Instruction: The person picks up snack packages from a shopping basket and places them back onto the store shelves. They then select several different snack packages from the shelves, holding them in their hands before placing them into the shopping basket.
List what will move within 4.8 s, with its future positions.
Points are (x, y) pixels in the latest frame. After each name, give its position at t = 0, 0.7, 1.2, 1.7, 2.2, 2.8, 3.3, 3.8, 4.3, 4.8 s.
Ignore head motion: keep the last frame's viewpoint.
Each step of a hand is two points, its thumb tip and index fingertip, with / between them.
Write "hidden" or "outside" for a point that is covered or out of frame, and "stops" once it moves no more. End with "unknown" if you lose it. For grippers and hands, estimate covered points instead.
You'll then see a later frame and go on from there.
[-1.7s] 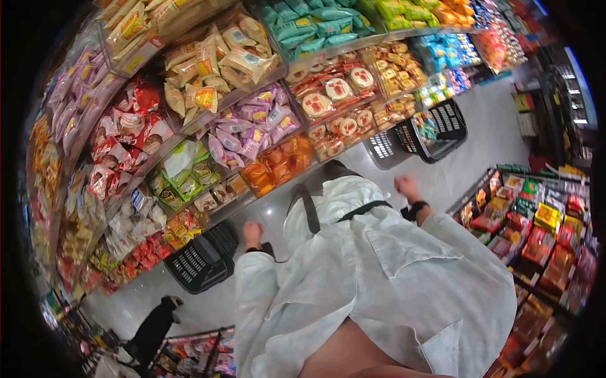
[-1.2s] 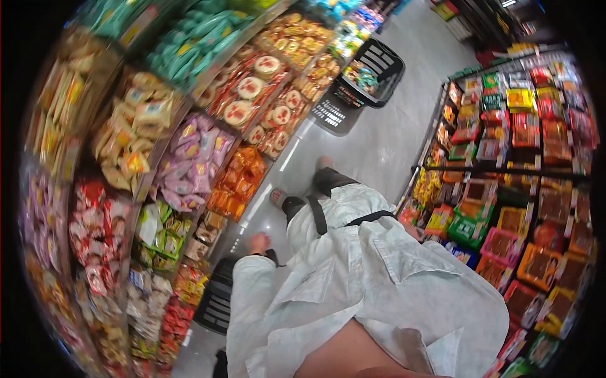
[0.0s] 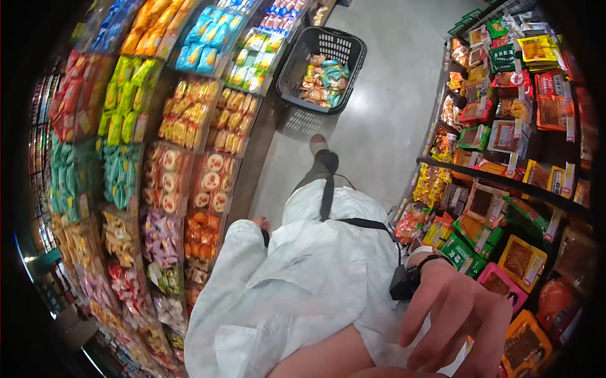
left hand: (264, 215)/(266, 217) (277, 149)/(281, 153) (321, 165)/(326, 170) (319, 148)/(322, 150) (365, 119)/(347, 131) (348, 113)/(332, 118) (348, 116)/(333, 119) stops

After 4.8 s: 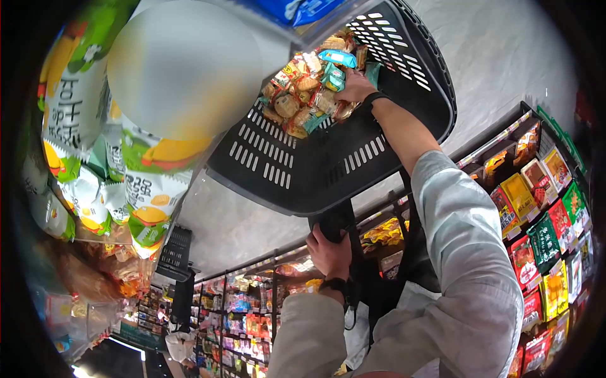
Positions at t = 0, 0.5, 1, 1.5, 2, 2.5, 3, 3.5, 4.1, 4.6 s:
round rice cracker pack with red print: hidden hidden hidden hidden (292, 135) outside outside outside (229, 373) (195, 359)
teal snack packet with lemon picture: hidden (315, 112) (315, 128) (306, 147) (304, 157) outside outside outside outside outside
left hand: (342, 232)/(317, 224) (341, 233)/(316, 226) (336, 234)/(310, 226) (336, 233)/(310, 226) (327, 233)/(301, 228) (285, 323)/(284, 294) outside outside outside (198, 372)/(190, 365)
right hand: (337, 98)/(345, 71) (330, 124)/(317, 98) (336, 137)/(317, 117) (324, 151)/(305, 135) (325, 167)/(303, 143) outside outside outside outside outside

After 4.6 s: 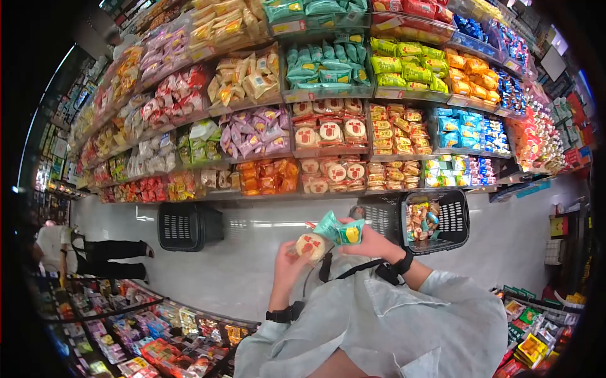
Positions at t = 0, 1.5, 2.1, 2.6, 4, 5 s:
round rice cracker pack with red print: (311, 247) (305, 138) stops
teal snack packet: (329, 228) (331, 175) (365, 205) (366, 192) hidden hidden
teal snack packet: hidden (330, 183) (379, 216) (391, 218) (412, 136) (306, 50)
teal snack packet with lemon picture: (350, 233) (342, 190) (391, 221) (399, 221) (430, 121) (427, 160)
left hand: (309, 252)/(299, 242) (316, 165)/(321, 158) (359, 208)/(358, 195) (360, 196)/(354, 182) (390, 126)/(384, 110) (308, 57)/(304, 44)
right hand: (342, 252)/(336, 223) (325, 193)/(341, 176) (373, 224)/(382, 212) (385, 228)/(392, 218) (418, 128)/(416, 126) (412, 163)/(415, 158)

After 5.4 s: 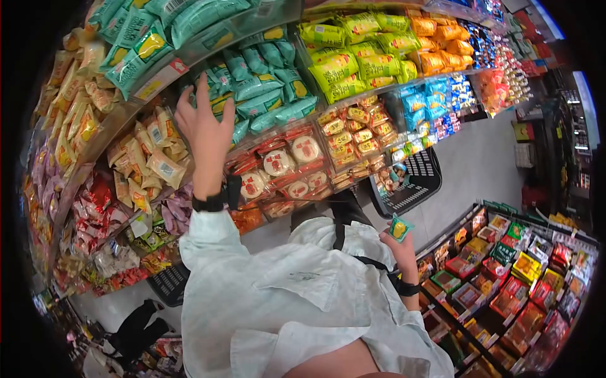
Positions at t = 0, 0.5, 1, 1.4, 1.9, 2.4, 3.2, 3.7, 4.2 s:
teal snack packet with lemon picture: (399, 229) (395, 236) (414, 279) (398, 223) (234, 91) (225, 72) hidden hidden hidden
left hand: (231, 103)/(210, 79) (381, 252)/(385, 225) (419, 284)/(427, 266) (391, 232)/(388, 218) (229, 98)/(217, 89) (218, 73)/(213, 64) (362, 274)/(365, 267) (398, 306)/(398, 299) (429, 291)/(429, 284)
right hand: (382, 235)/(388, 225) (385, 250)/(387, 230) (405, 289)/(404, 267) (415, 250)/(415, 247) (407, 235)/(406, 232) (391, 248)/(391, 245) (359, 302)/(358, 299) (388, 301)/(385, 302) (402, 299)/(399, 299)

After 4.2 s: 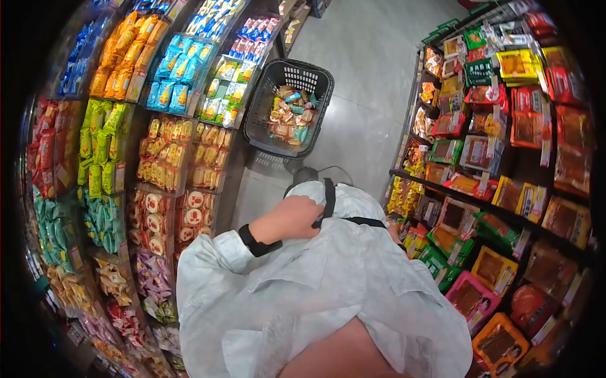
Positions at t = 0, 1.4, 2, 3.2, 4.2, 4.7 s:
left hand: (315, 228)/(313, 218) (373, 146)/(360, 152) (308, 178)/(300, 178) (322, 150)/(318, 157) stops
right hand: (381, 221)/(379, 222) (382, 93)/(382, 95) (382, 112)/(384, 113) (324, 57)/(326, 59) (293, 105)/(292, 101) (289, 111)/(286, 105)

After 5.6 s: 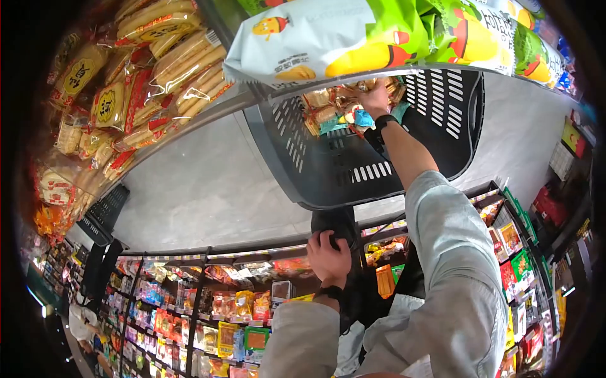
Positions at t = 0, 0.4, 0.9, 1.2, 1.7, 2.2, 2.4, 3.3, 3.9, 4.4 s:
teal snack packet: hidden hidden hidden hidden hidden hidden hidden (453, 179) outside outside
red and gold cracker packet: hidden hidden hidden hidden hidden hidden (365, 100) (477, 199) outside outside
left hand: (336, 240)/(330, 232) (336, 237)/(330, 230) (339, 236)/(333, 228) (339, 234)/(333, 226) (338, 234)/(332, 226) (338, 235)/(332, 228) (341, 235)/(334, 227) (328, 232)/(321, 226) outside/(263, 370) outside
right hand: (353, 89)/(370, 79) (360, 109)/(373, 94) (341, 66)/(362, 60) (352, 80)/(369, 68) (357, 114)/(368, 89) (351, 107)/(367, 86) (353, 106)/(370, 93) (466, 213)/(472, 180) outside outside

